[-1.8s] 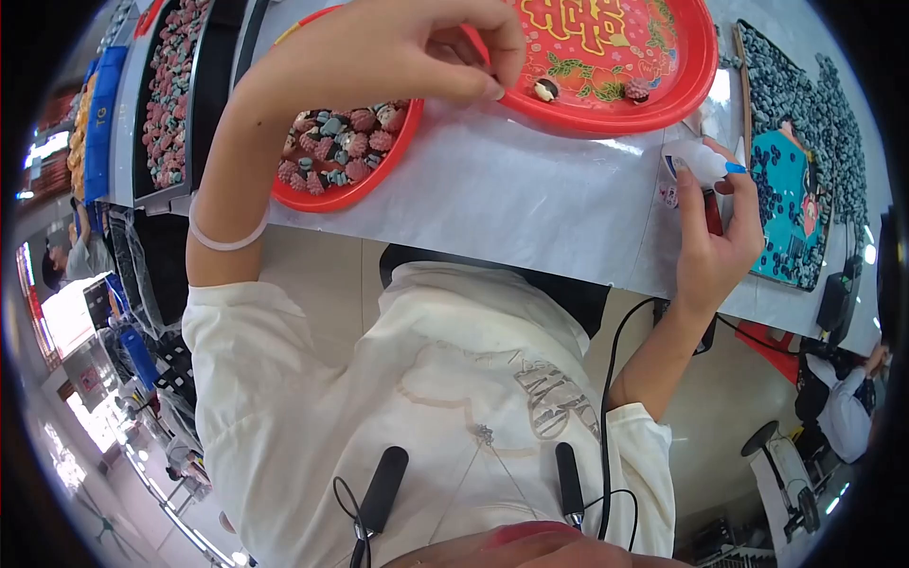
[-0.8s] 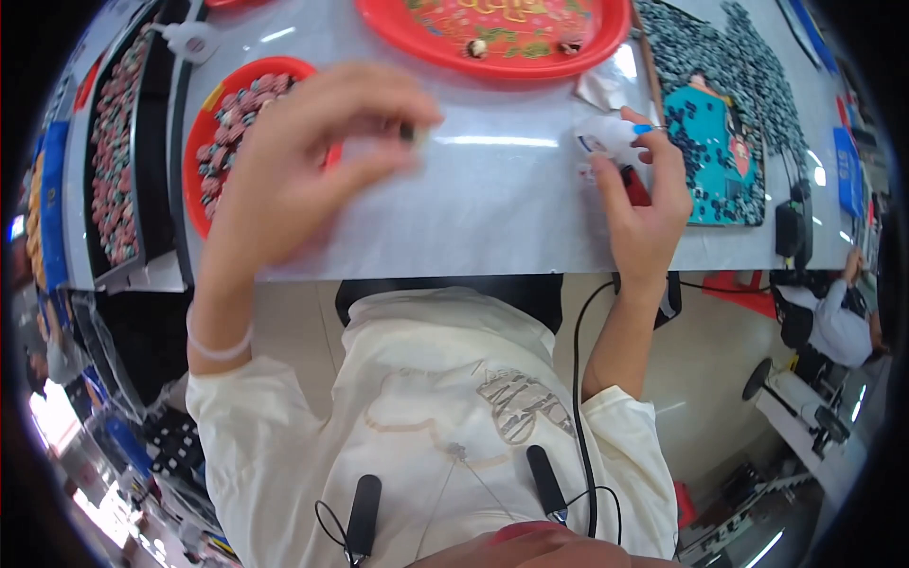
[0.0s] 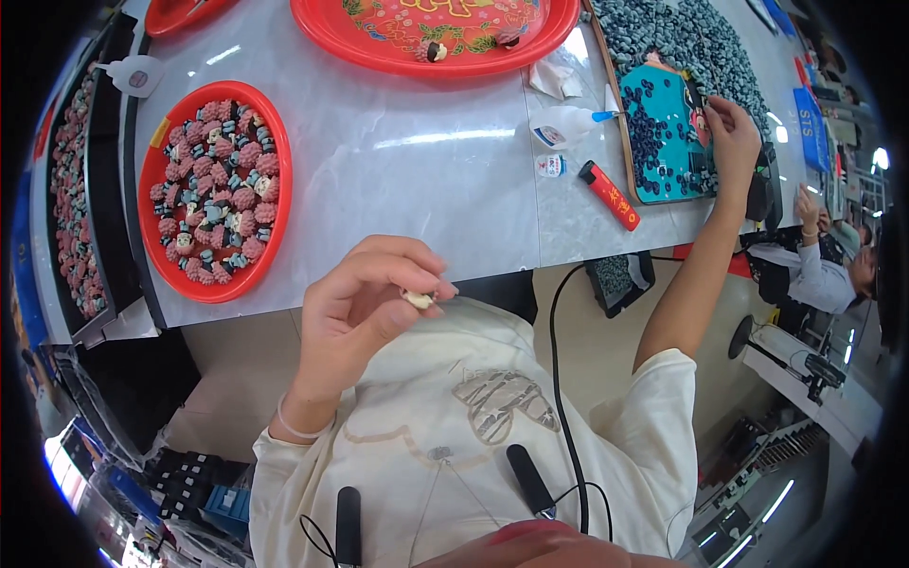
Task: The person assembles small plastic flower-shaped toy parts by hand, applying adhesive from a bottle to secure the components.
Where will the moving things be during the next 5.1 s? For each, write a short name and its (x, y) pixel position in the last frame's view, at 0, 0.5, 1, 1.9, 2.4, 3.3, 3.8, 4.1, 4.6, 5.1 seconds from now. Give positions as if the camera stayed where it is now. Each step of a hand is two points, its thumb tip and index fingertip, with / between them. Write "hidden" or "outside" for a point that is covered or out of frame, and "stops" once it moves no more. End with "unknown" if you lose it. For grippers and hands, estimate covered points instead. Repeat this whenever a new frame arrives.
glue bottle with blue needle tip: (565, 126) (565, 126) (565, 126) (565, 126) (649, 213) (599, 321) (666, 175) (568, 109) stops
toy head with pink flower cap: (419, 297) (466, 300) (498, 282) (427, 264) (426, 267) (472, 275) (459, 273) (454, 275) (351, 258) (422, 275)
small gray-blue toy body: hidden (711, 155) (562, 263) (594, 152) (594, 152) (594, 152) (594, 152) (596, 147) (600, 138) (542, 236)
left hand: (410, 305)/(423, 271) (455, 319)/(471, 279) (484, 294)/(494, 246) (408, 281)/(427, 233) (406, 282)/(422, 231) (465, 291)/(471, 237) (447, 284)/(460, 241) (443, 293)/(449, 245) (333, 287)/(345, 218) (410, 286)/(419, 239)
right hand: (710, 107)/(712, 99) (717, 163)/(714, 139) (554, 281)/(580, 241) (578, 140)/(600, 111) (685, 231)/(653, 157) (612, 383)/(643, 279) (677, 192)/(683, 152) (573, 121)/(605, 86) (611, 148)/(606, 127) (546, 251)/(545, 211)

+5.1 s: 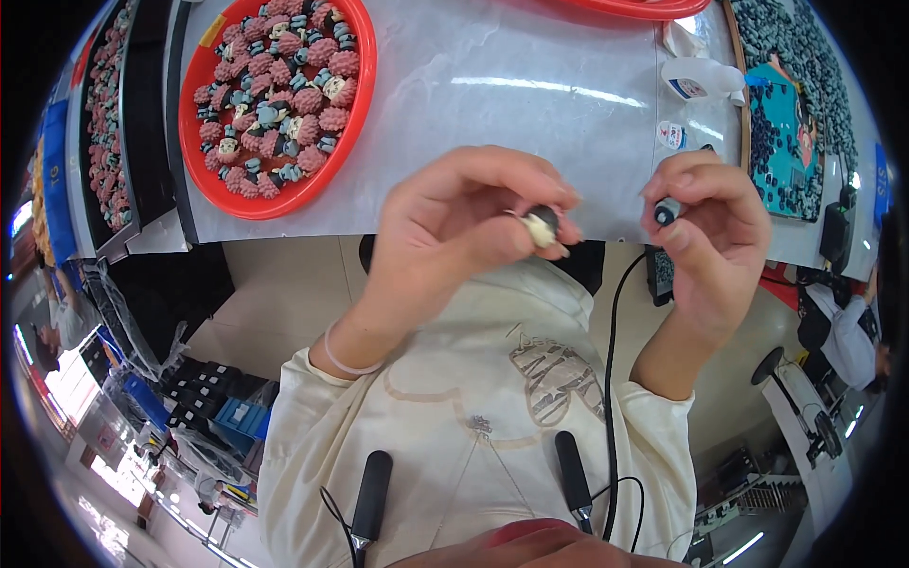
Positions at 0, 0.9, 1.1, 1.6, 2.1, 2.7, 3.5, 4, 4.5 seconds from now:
glue bottle with blue needle tip: (702, 80) (702, 80) (702, 80) (702, 80) (702, 80) (702, 80) (702, 80) (700, 86) (754, 178)
toy head with pink flower cap: (538, 224) (583, 246) (585, 245) (556, 210) hidden hidden hidden hidden hidden
toy head with pink flower cap: hidden hidden hidden hidden outside outside outside outside (501, 229)
small gray-blue toy body: (665, 213) (611, 243) (608, 243) (580, 222) hidden hidden hidden hidden hidden
left hand: (528, 236)/(537, 179) (573, 261)/(572, 208) (575, 262)/(572, 213) (568, 245)/(569, 179) (295, 119)/(291, 87) outside outside outside (509, 264)/(509, 196)
right hand: (669, 233)/(681, 187) (613, 243)/(639, 234) (613, 241)/(634, 236) (585, 236)/(596, 217) (649, 211)/(652, 182) (688, 212)/(696, 195) (734, 158)/(743, 139) (693, 106)/(727, 83) (773, 185)/(767, 129)

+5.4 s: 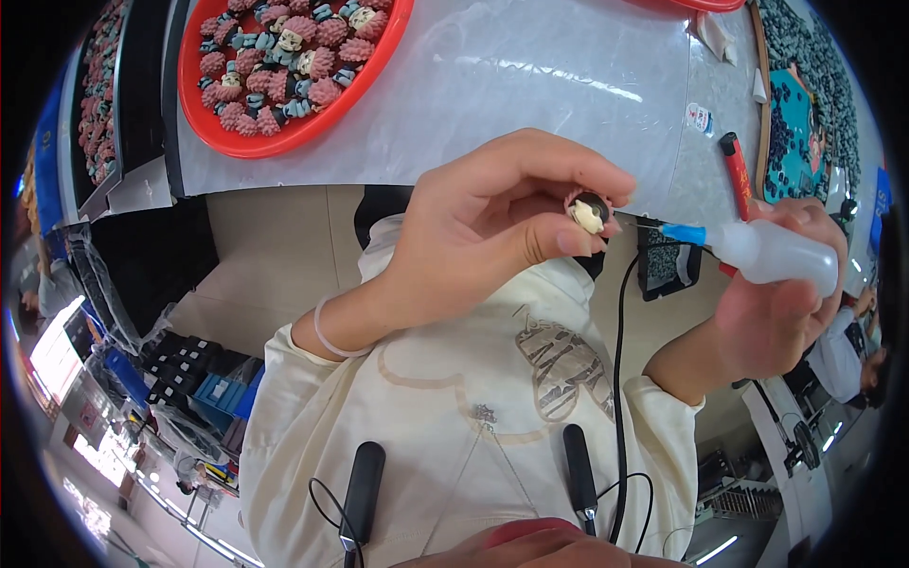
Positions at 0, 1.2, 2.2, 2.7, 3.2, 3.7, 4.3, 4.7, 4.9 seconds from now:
glue bottle with blue needle tip: (774, 254) (814, 217) (742, 96) stops
toy head with pink flower cap: (588, 213) (590, 208) (589, 222) (614, 263) (603, 249) (599, 249) (538, 170) hidden hidden
small gray-blue toy body: hidden hidden hidden (753, 246) (641, 254) (622, 251) (554, 192) hidden hidden
left hand: (592, 246)/(608, 179) (592, 245)/(599, 180) (582, 247)/(606, 198) (598, 284)/(625, 238) (591, 283)/(594, 213) (583, 270)/(602, 224) (547, 220)/(559, 121) (311, 65)/(349, 17) (279, 22)/outside
right hand: (800, 306)/(792, 201) (813, 239)/(822, 204) (806, 158)/(811, 151) (757, 263)/(766, 229) (621, 265)/(667, 236) (610, 260)/(643, 241) (601, 298)/(621, 216) (692, 223)/(696, 180) (705, 217)/(717, 189)

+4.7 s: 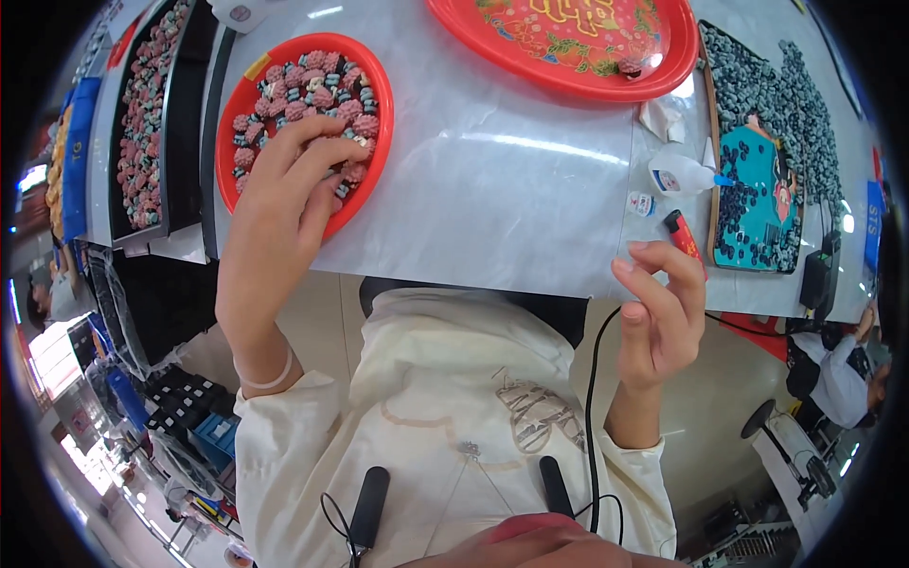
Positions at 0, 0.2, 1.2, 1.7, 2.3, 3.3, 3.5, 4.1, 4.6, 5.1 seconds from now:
glue bottle with blue needle tip: (680, 175) (680, 175) (680, 175) (720, 230) (674, 305) (701, 201) (685, 177) (671, 176) stops
toy head with pink flower cap: (629, 67) (629, 67) (413, 104) (428, 243) (524, 282) (510, 262) (495, 259) (485, 251) (479, 252) (530, 289)
left hand: (323, 180)/(350, 146) (299, 148)/(332, 105) (405, 119)/(426, 79) (411, 262)/(427, 207) (518, 305)/(523, 247) (506, 287)/(515, 239) (494, 282)/(495, 231) (487, 270)/(478, 227) (479, 270)/(470, 228) (528, 300)/(535, 262)
right hand: (617, 301)/(623, 264) (637, 294)/(647, 268) (685, 200)/(712, 176) (737, 243)/(733, 186) (690, 343)/(700, 253) (698, 215)/(733, 192) (673, 186)/(708, 159) (793, 208)/(795, 193) (780, 200)/(784, 189) (694, 283)/(707, 254)

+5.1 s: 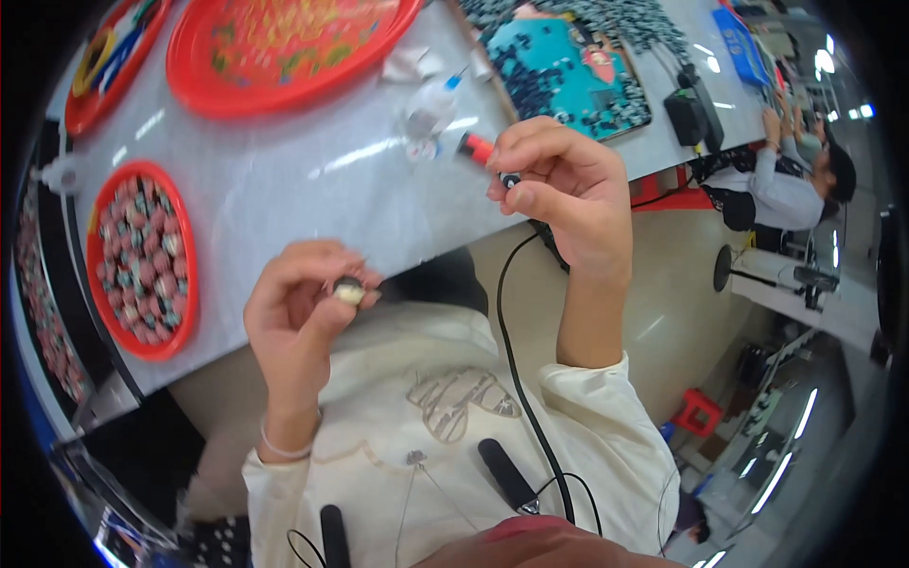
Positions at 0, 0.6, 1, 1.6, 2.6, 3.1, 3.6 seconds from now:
glue bottle with blue needle tip: (432, 109) (432, 109) (432, 109) (432, 109) (535, 144) (508, 79) (517, 69)
toy head with pink flower cap: (348, 290) (401, 282) (396, 291) (351, 280) hidden hidden hidden
small gray-blue toy body: (508, 180) (445, 262) (419, 283) (360, 288) hidden hidden hidden
left hand: (343, 301)/(334, 264) (400, 301)/(391, 250) (395, 307)/(382, 266) (378, 305)/(356, 251) (137, 246)/(113, 229) (151, 249)/(121, 233) (128, 243)/(117, 233)
right hand: (511, 190)/(504, 154) (455, 283)/(448, 246) (420, 288)/(425, 267) (393, 319)/(387, 280) (565, 134)/(522, 112) (540, 46)/(491, 58) (548, 51)/(501, 46)

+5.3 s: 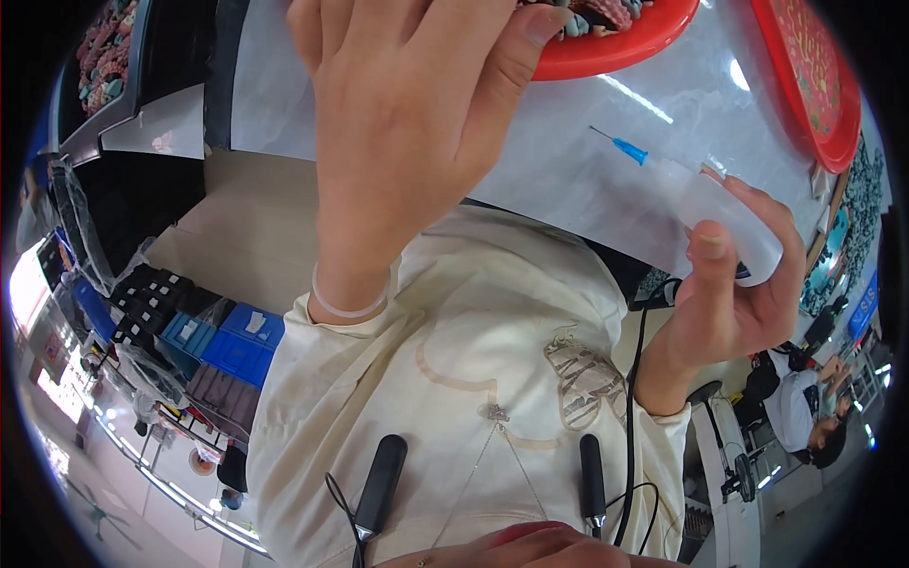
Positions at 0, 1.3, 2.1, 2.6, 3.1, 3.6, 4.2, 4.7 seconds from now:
glue bottle with blue needle tip: (721, 220) (710, 238) (739, 236) (740, 242) (747, 242) (762, 258) (753, 267) (733, 272)
right hand: (691, 219)/(739, 183) (682, 247)/(727, 199) (718, 235)/(765, 204) (713, 242)/(759, 206) (723, 239)/(769, 204) (747, 251)/(780, 219) (733, 259)/(773, 228) (708, 268)/(755, 229)

